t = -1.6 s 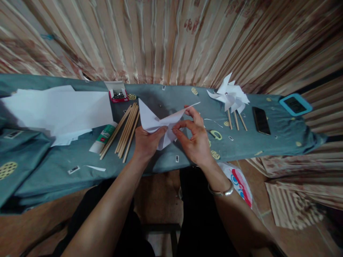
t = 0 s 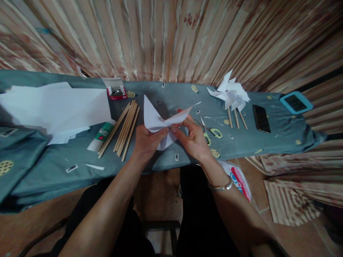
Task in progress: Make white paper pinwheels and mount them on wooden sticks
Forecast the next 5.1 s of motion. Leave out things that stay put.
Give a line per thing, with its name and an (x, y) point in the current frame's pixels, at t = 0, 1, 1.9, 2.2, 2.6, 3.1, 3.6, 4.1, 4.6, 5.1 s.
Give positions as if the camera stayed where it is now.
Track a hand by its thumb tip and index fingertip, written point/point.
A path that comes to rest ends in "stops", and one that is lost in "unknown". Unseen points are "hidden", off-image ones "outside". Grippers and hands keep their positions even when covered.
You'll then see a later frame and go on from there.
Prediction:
left hand: (171, 129)/(168, 125) (174, 132)/(167, 127) (173, 135)/(166, 129) (172, 136)/(166, 129) (171, 136)/(164, 129) (170, 133)/(163, 129) stops
right hand: (169, 128)/(172, 130) (171, 132)/(179, 108) (172, 134)/(176, 113) (171, 134)/(174, 115) (171, 133)/(175, 117) (171, 133)/(175, 117) (170, 133)/(174, 118) (169, 133)/(174, 120) (168, 133)/(174, 122) (167, 133)/(173, 123)

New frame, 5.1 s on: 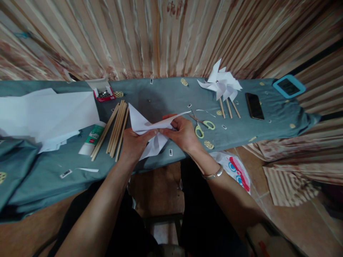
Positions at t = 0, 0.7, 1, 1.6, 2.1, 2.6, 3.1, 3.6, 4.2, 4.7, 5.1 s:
white paper pinwheel: (156, 128) (157, 127) (156, 127) (155, 129) (152, 130) (154, 133) (162, 133) (159, 134) (155, 143) (160, 148) (169, 140)
wooden stick: (122, 134) (122, 134) (122, 134) (122, 134) (122, 134) (122, 134) (122, 134) (122, 134) (121, 130) (130, 129) (150, 132)
silver thumbtack: hidden (158, 128) (158, 129) (157, 130) (155, 133) (157, 135) (165, 134) (161, 135) hidden hidden hidden
left hand: (157, 130)/(154, 128) (158, 130)/(154, 125) (158, 131)/(154, 127) (158, 133)/(152, 127) (157, 135)/(151, 128) (160, 136)/(153, 131) (167, 136)/(160, 130) (165, 138)/(157, 130) (126, 131)/(127, 126) (132, 133)/(133, 129) (152, 141)/(153, 140)
right hand: (156, 130)/(163, 120) (158, 128)/(162, 118) (158, 129)/(161, 118) (158, 130)/(161, 120) (155, 132)/(159, 124) (158, 135)/(162, 126) (166, 134)/(169, 124) (163, 136)/(164, 125) (162, 142)/(160, 129) (167, 147)/(162, 134) (177, 140)/(175, 122)

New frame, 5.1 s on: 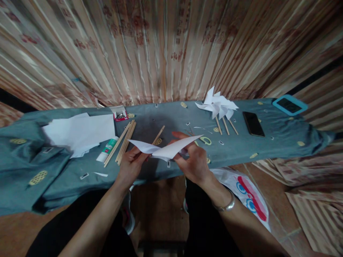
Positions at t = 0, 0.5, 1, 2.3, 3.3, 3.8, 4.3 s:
white paper pinwheel: (163, 151) (167, 154) (167, 157) (165, 153) (165, 153) (161, 155) (159, 159)
wooden stick: (152, 145) (156, 152) (156, 155) (151, 156) (149, 167) (146, 184) (148, 193)
left hand: (151, 152)/(153, 151) (150, 161)/(149, 167) (148, 164)/(148, 171) (147, 163)/(151, 161) (151, 169)/(153, 165) (155, 177)/(154, 172) (156, 184)/(156, 178)
right hand: (171, 151)/(169, 137) (177, 149)/(173, 143) (177, 152)/(171, 143) (174, 150)/(172, 143) (167, 153)/(165, 147) (165, 155)/(159, 150) (163, 158)/(161, 154)

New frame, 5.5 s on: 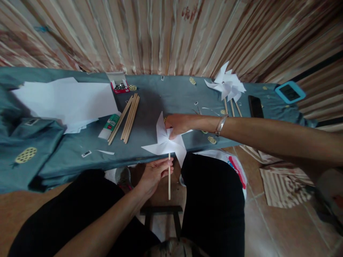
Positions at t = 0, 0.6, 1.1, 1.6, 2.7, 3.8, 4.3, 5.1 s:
white paper pinwheel: (168, 140) (168, 140) (168, 140) (168, 139) (170, 130) (163, 75) (159, 74) (178, 89)
wooden stick: (169, 168) (169, 167) (170, 168) (170, 166) (169, 160) (166, 109) (164, 110) (174, 119)
silver thumbtack: hidden hidden hidden hidden (171, 129) (163, 75) (159, 74) (178, 89)
left hand: (175, 162)/(174, 160) (174, 160)/(173, 160) (176, 160)/(173, 159) (176, 160)/(174, 160) (175, 159)/(172, 156) (172, 113)/(166, 110) (169, 117)/(164, 114) (179, 128)/(173, 124)
right hand: (171, 138)/(171, 136) (171, 139)/(170, 136) (171, 139)/(170, 137) (171, 139)/(171, 136) (168, 122)/(178, 125) (164, 126)/(164, 128) (173, 118)/(170, 123) (194, 100)/(189, 101)

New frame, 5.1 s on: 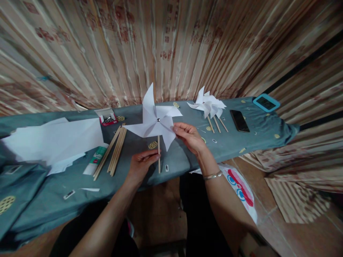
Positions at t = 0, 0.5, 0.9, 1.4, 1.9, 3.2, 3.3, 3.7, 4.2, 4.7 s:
right hand: (172, 129)/(171, 128) (170, 131)/(169, 132) (166, 134)/(168, 138) (187, 123)/(183, 128) (181, 125)/(183, 120) (180, 126)/(174, 132) (180, 124)/(174, 133) (176, 128)/(172, 130) (174, 127)/(172, 132) (178, 125)/(176, 134)

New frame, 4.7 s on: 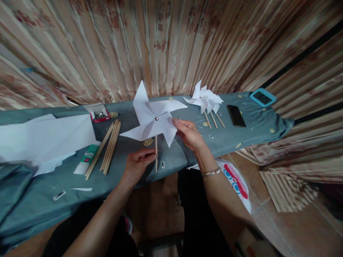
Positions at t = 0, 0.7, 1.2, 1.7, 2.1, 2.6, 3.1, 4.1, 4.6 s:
white paper pinwheel: (156, 119) (152, 117) (154, 118) (153, 117) (149, 116) (148, 116) (149, 116) (150, 117) (148, 115)
wooden stick: (156, 146) (155, 147) (155, 148) (154, 147) (152, 144) (152, 143) (153, 153) (152, 145) (151, 143)
silver thumbtack: (156, 119) (152, 117) (154, 118) (153, 117) (149, 116) (148, 116) (149, 116) (150, 117) (148, 115)
right hand: (173, 120)/(171, 130) (159, 134)/(158, 143) (193, 113)/(192, 113) (177, 123)/(179, 123) (170, 132)/(172, 132) (161, 141)/(163, 144) (154, 147)/(152, 148) (171, 128)/(173, 124) (160, 137)/(162, 137)

